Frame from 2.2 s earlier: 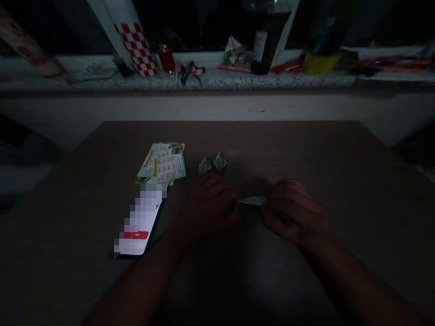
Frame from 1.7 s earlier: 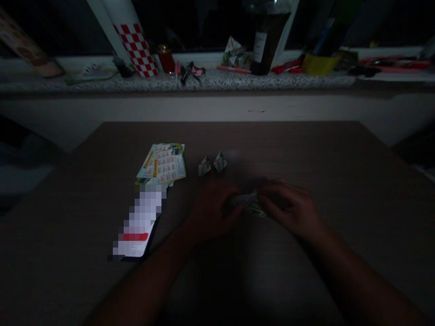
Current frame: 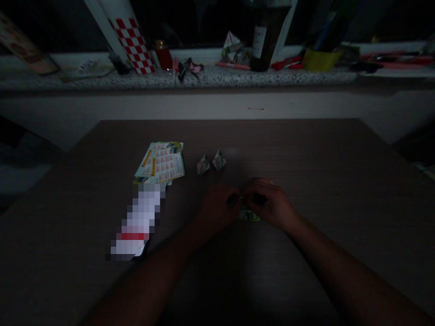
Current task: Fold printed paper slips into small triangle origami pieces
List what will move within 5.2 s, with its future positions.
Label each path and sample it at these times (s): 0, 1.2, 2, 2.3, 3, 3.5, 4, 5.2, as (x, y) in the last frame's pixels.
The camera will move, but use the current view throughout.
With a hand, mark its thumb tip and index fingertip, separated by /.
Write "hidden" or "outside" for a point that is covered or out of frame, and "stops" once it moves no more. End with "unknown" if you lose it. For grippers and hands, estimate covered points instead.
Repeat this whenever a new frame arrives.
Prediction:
folded printed paper slip: (247, 210) (245, 190) (246, 192) (242, 202) (240, 209) stops
left hand: (240, 201)/(240, 200) (225, 187)/(222, 191) (235, 193)/(237, 193) (239, 193)/(239, 194) (234, 203)/(239, 201) (237, 221)/(241, 206) (235, 211)/(240, 206) (233, 203)/(229, 205)
right hand: (246, 199)/(243, 198) (263, 193)/(262, 196) (263, 191)/(264, 193) (253, 202)/(246, 195) (250, 216)/(240, 209) (246, 220)/(239, 209) (246, 211)/(240, 208) (240, 209)/(239, 203)

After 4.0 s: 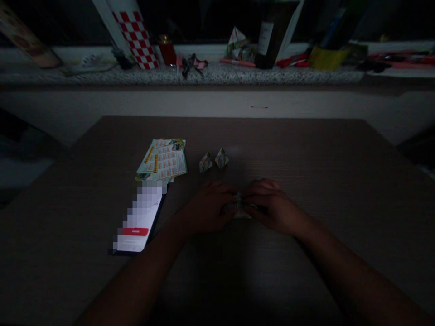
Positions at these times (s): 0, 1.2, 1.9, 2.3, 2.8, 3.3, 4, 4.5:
left hand: (237, 210)/(242, 205) (234, 202)/(230, 204) (234, 202)/(230, 203) (247, 206)/(231, 202) (233, 207)/(221, 207) (221, 207)/(214, 205) (241, 205)/(242, 188) (244, 200)/(244, 199)
right hand: (247, 210)/(241, 207) (241, 208)/(240, 202) (248, 207)/(243, 200) (255, 207)/(244, 201) (255, 207)/(244, 199) (255, 207)/(243, 198) (252, 204)/(243, 192) (256, 197)/(255, 190)

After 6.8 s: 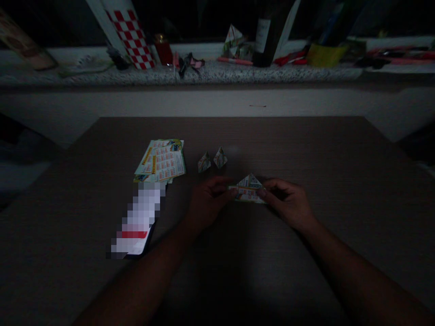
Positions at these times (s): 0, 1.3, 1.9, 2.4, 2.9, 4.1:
folded printed paper slip: (249, 189) (256, 198) (256, 200) (255, 200) (255, 202) (251, 202)
left hand: (238, 193)/(234, 181) (244, 197)/(243, 205) (244, 199)/(235, 214) (244, 198)/(231, 215) (241, 194)/(236, 212) (227, 192)/(226, 195)
right hand: (258, 192)/(258, 192) (252, 201)/(250, 204) (252, 203)/(248, 204) (253, 203)/(247, 204) (264, 189)/(251, 193) (257, 190)/(248, 184)

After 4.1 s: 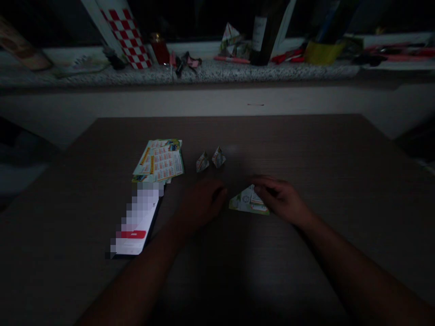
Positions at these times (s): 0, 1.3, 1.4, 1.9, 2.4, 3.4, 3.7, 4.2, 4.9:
left hand: (226, 191)/(224, 194) (238, 216)/(240, 209) (238, 213)/(238, 211) (242, 207)/(241, 205) (240, 202)/(240, 201) (241, 201)/(240, 200) (240, 200)/(239, 201) (245, 205)/(241, 197) (227, 204)/(223, 199)
right hand: (255, 189)/(246, 183) (258, 212)/(248, 209) (258, 211)/(248, 209) (253, 204)/(244, 201) (253, 201)/(242, 196) (247, 202)/(242, 195) (254, 199)/(247, 196) stops

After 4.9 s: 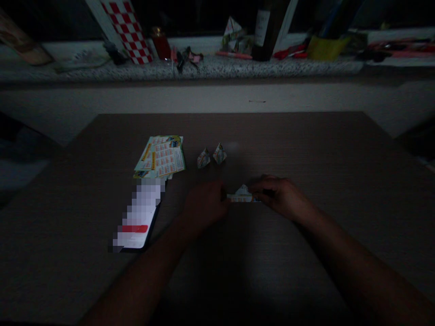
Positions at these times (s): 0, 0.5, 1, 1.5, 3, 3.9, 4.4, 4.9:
folded printed paper slip: (243, 195) (244, 193) (245, 192) (243, 185) (239, 189) (239, 200) (240, 199) (245, 185)
left hand: (228, 200)/(224, 195) (243, 200)/(237, 190) (244, 200)/(239, 187) (243, 191)/(242, 190) (247, 195)/(243, 198) (252, 206)/(248, 206) (251, 203)/(247, 203) (244, 192)/(238, 185)
right hand: (255, 194)/(248, 192) (255, 195)/(247, 192) (248, 200)/(241, 185) (253, 193)/(255, 177) (256, 195)/(251, 187) (254, 197)/(268, 217) (266, 185)/(269, 207) (259, 188)/(262, 196)

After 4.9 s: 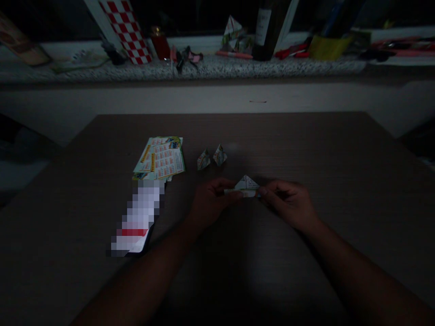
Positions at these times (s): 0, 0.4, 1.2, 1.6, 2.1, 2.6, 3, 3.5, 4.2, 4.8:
folded printed paper slip: (245, 187) (258, 192) (262, 191) (259, 193) (258, 196) (261, 192) (261, 192) (259, 194) (257, 194) (245, 184)
left hand: (245, 195)/(238, 187) (248, 197)/(242, 187) (248, 198)/(246, 200) (246, 198)/(241, 212) (248, 202)/(241, 221) (248, 203)/(245, 220) (244, 202)/(242, 219) (249, 207)/(245, 221) (247, 201)/(243, 216) (237, 186)/(240, 195)
right hand: (260, 191)/(262, 199) (254, 200)/(252, 202) (256, 197)/(255, 200) (255, 200)/(257, 205) (254, 202)/(255, 209) (258, 200)/(258, 206) (259, 197)/(259, 205) (257, 199)/(258, 208) (253, 202)/(257, 209) (257, 193)/(261, 174)

